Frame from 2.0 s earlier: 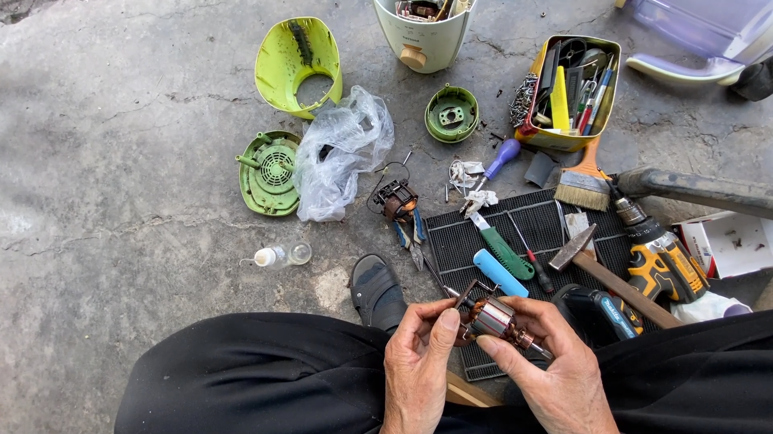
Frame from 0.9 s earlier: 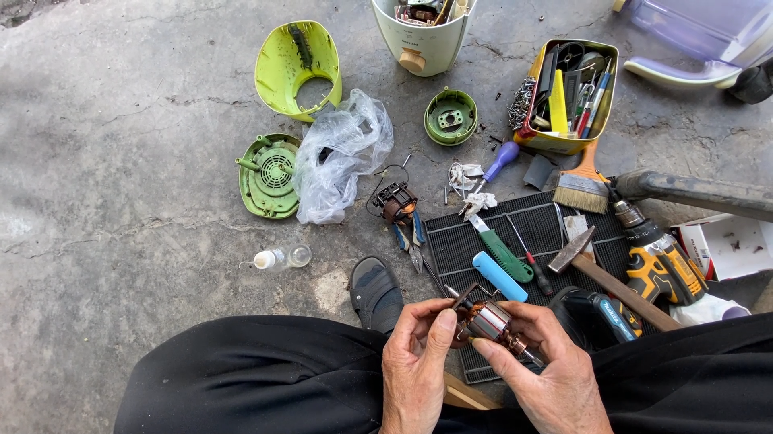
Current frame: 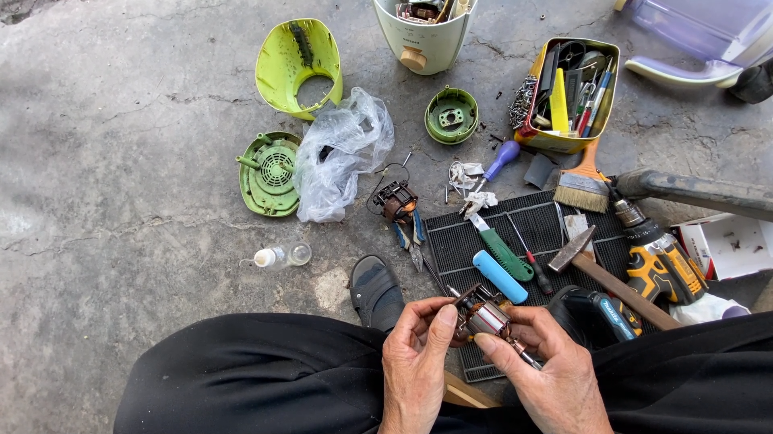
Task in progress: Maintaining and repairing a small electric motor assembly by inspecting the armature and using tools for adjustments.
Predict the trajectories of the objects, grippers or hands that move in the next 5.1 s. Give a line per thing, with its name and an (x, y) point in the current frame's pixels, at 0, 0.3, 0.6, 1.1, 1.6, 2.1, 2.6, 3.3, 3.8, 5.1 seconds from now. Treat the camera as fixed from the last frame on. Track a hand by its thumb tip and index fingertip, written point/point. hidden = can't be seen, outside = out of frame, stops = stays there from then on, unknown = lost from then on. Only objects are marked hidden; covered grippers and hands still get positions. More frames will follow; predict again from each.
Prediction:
motor armature with end bracket: (487, 319) (487, 319) (491, 317) (492, 324) (494, 341) (494, 362) (503, 395) (484, 324) (485, 341) (477, 334)
left hand: (452, 318)/(455, 307) (452, 317)/(455, 306) (448, 317)/(450, 301) (475, 331)/(468, 297) (500, 380)/(491, 316) (489, 401)/(496, 343) (491, 432)/(519, 382) (491, 348)/(480, 302) (487, 370)/(488, 322) (441, 312)/(467, 297)
right hand: (487, 350)/(499, 320) (487, 350)/(499, 320) (497, 342)/(498, 310) (497, 356)/(503, 300) (494, 378)/(490, 315) (503, 402)/(486, 364) (523, 419)/(488, 393) (483, 357)/(494, 310) (489, 380)/(476, 339) (499, 341)/(472, 342)

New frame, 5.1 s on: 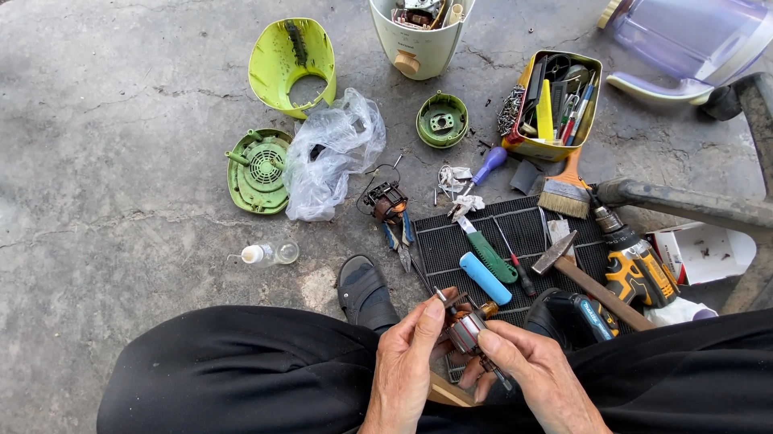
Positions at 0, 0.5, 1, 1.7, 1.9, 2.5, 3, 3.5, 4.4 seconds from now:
motor armature with end bracket: (467, 332) (467, 329) (472, 329) (452, 310) (423, 272) (457, 238) (436, 259) (564, 217) (605, 217)
thin screwdriver with red and black handle: (513, 258) (513, 258) (513, 258) (513, 258) (522, 259) (540, 254) (520, 274) outside (700, 234)
left hand: (434, 309)/(458, 296) (432, 307)/(460, 302) (429, 308)/(458, 299) (449, 292)/(450, 289) (431, 270)/(428, 263) (468, 239)/(465, 233) (449, 264)/(434, 259) (577, 233)/(560, 220) (625, 227)/(596, 214)
right hand: (488, 339)/(461, 341) (496, 336)/(462, 342) (503, 328)/(463, 341) (477, 311)/(449, 316) (509, 256)/(513, 255) (525, 252)/(521, 247) (518, 269)/(514, 268) outside (678, 263)/(665, 249)

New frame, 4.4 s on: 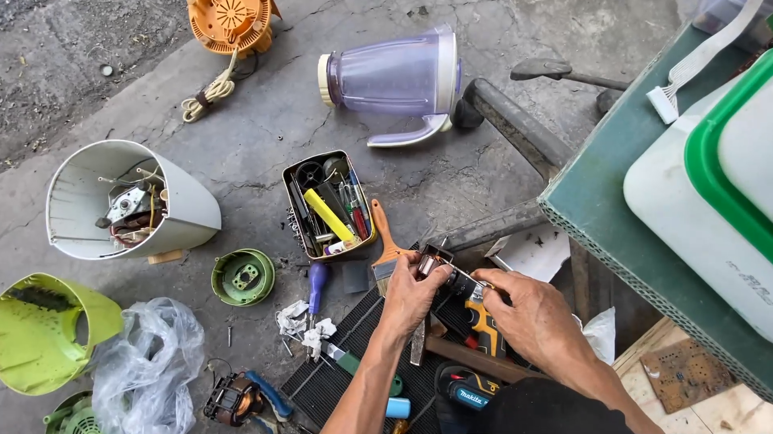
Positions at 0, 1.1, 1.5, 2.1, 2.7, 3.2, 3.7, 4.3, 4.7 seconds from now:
thin screwdriver with red and black handle: (479, 282) (476, 272) (475, 271) (470, 269) (470, 254) (469, 249) (466, 261) stops
left hand: (446, 270)/(426, 259) (452, 268)/(433, 261) (452, 268)/(435, 264) (454, 264)/(442, 271) stops
right hand: (491, 297)/(481, 280) (490, 285)/(480, 271) (487, 285)/(478, 269) (482, 284)/(473, 265) (486, 260)/(478, 254) (489, 256)/(485, 253) (484, 272)/(475, 260) (489, 262)/(477, 255) (485, 279)/(472, 263)

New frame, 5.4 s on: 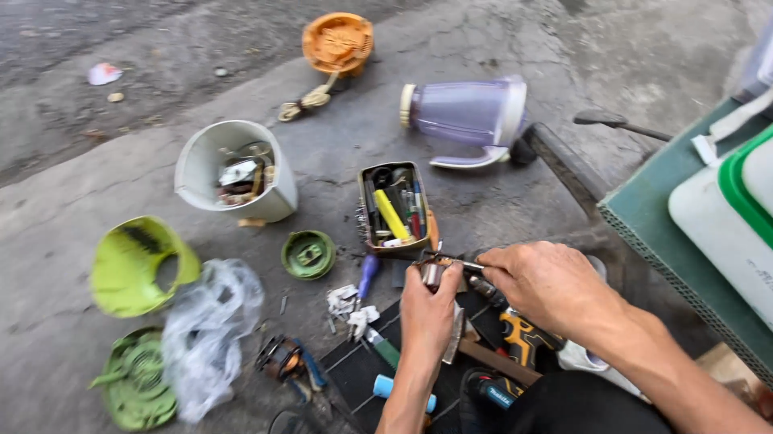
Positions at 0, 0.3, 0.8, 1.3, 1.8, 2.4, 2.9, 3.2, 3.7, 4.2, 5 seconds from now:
motor armature with end bracket: (431, 272) (334, 405) outside outside outside outside outside outside outside outside outside
thin screwdriver with red and black handle: (481, 268) (395, 388) outside outside outside outside outside outside outside outside (379, 432)
left hand: (454, 270)/(441, 280) (361, 392)/(352, 384) outside outside outside outside outside outside outside outside outside
right hand: (495, 276)/(491, 276) (427, 403)/(402, 380) outside outside outside outside outside/(370, 433) outside/(372, 429) outside/(372, 428) outside/(375, 427) outside/(382, 421)

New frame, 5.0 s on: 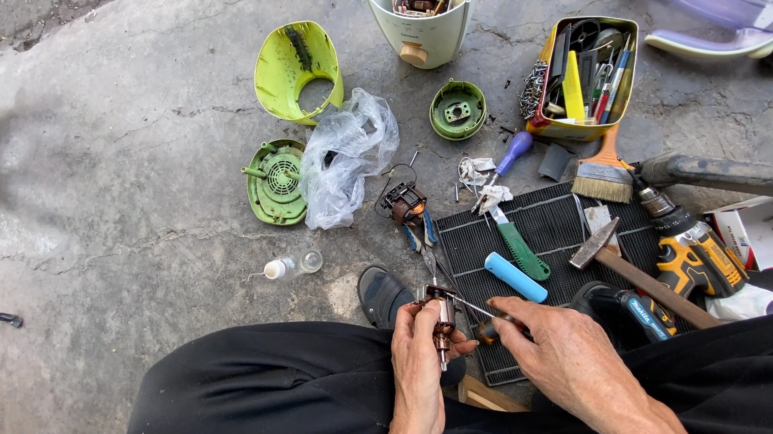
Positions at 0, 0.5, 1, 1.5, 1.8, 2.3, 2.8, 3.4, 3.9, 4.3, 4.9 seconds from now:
motor armature with end bracket: (440, 315) (440, 313) (443, 312) (448, 316) (461, 320) (486, 335) (485, 327) (487, 322) (496, 354) (489, 341) (477, 319)
thin screwdriver with red and black handle: (499, 318) (500, 317) (512, 294) (514, 287) (510, 286) (518, 305) (512, 307) (519, 306) (522, 330) (520, 320) (510, 313)
left hand: (429, 305)/(439, 304) (429, 304)/(441, 300) (424, 303)/(448, 297) (426, 303)/(448, 293) (440, 312)/(459, 294) (518, 363)/(520, 339) (521, 352)/(504, 327) (509, 339)/(494, 331) (516, 401)/(521, 377) (523, 372)/(515, 341) (504, 327)/(484, 323)
right hand: (505, 329)/(501, 312) (506, 327)/(503, 311) (524, 313)/(515, 302) (509, 301)/(502, 304) (494, 305)/(485, 300) (505, 342)/(494, 313) (487, 347)/(489, 316) (492, 336)/(495, 319) (505, 375)/(497, 338) (497, 360)/(488, 320) (471, 340)/(491, 316)

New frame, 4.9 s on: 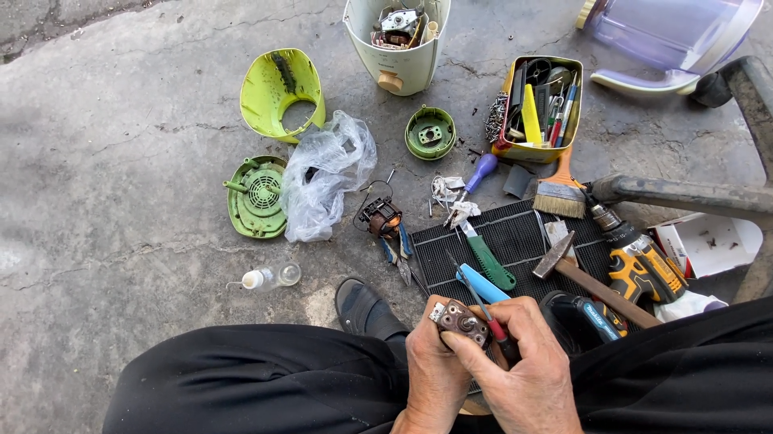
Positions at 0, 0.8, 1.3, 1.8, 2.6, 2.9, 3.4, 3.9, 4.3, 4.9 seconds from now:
motor armature with end bracket: (459, 325) (451, 319) (449, 316) (449, 313) (457, 330) (442, 317) (411, 290) (457, 236) (483, 223) (469, 250)
thin screwdriver with red and black handle: (489, 318) (491, 306) (487, 298) (486, 299) (482, 306) (507, 303) (511, 300) (516, 296) stops
left hand: (484, 333)/(466, 329) (477, 325)/(453, 303) (473, 324)/(450, 306) (474, 322)/(446, 301) (484, 358)/(481, 355) (472, 336)/(462, 339) (431, 293)/(435, 294) (478, 267)/(468, 217) (442, 229)/(456, 202) (444, 242)/(461, 241)
right hand: (454, 345)/(472, 322) (475, 329)/(466, 299) (477, 311)/(461, 300) (470, 319)/(462, 291) (467, 335)/(454, 312) (501, 281)/(477, 278) (492, 262)/(473, 275) (491, 254)/(450, 231) (514, 223)/(486, 220) (485, 255)/(477, 255)

